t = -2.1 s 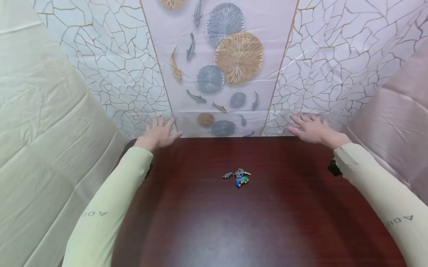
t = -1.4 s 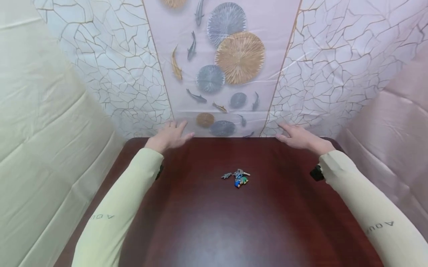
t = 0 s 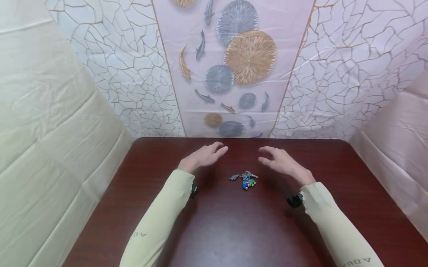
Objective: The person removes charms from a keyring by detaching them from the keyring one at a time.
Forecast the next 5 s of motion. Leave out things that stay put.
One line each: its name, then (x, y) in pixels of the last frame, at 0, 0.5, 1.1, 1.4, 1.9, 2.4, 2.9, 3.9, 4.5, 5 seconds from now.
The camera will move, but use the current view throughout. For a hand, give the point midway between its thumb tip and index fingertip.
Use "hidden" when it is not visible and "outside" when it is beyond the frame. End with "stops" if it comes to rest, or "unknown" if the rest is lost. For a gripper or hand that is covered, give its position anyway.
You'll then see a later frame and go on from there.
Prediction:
keyring with keys and colorful charms: (247, 179) (247, 179) (248, 180) (248, 180) (247, 182) (248, 182) (248, 181) (247, 172) (247, 165) (247, 165)
left hand: (229, 146) (241, 157) (245, 175) (246, 177) (245, 178) (246, 179) (245, 179) (248, 166) stops
right hand: (263, 154) (255, 163) (254, 173) (252, 175) (250, 174) (251, 174) (250, 176) (251, 163) (254, 156) (254, 156)

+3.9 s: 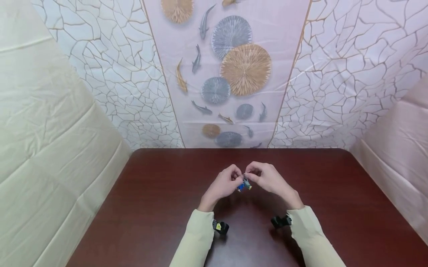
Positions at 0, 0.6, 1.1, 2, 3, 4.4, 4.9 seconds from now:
left hand: (246, 177) (246, 173) (244, 175) (249, 171) (243, 167) (250, 170) (246, 174)
right hand: (249, 174) (251, 167) (251, 167) (254, 169) (253, 172) (257, 169) (253, 170)

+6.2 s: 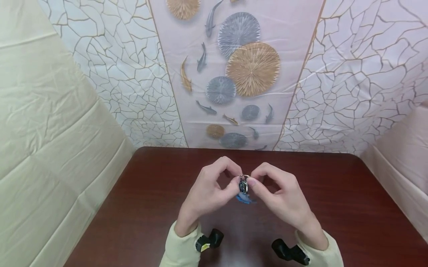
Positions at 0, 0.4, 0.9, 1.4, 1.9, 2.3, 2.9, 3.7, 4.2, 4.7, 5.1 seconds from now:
left hand: (243, 178) (246, 178) (247, 183) (244, 182) (240, 181) (238, 179) (241, 178) (248, 180) (246, 178) (250, 176) (254, 180)

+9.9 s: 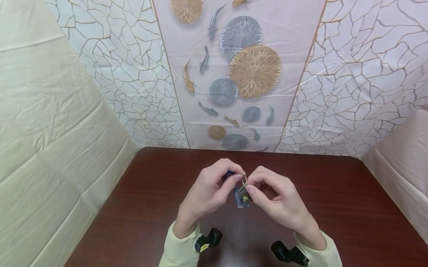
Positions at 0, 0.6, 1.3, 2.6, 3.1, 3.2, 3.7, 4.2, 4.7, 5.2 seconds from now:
left hand: (247, 176) (250, 177) (252, 181) (251, 185) (248, 181) stops

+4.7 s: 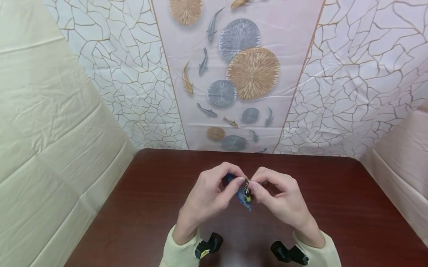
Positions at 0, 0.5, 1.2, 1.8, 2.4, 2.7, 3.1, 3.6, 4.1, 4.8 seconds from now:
keyring with keys and colorful charms: (245, 193) (243, 193) (244, 193) (243, 190) (242, 192) (241, 190) (239, 185) (241, 187) stops

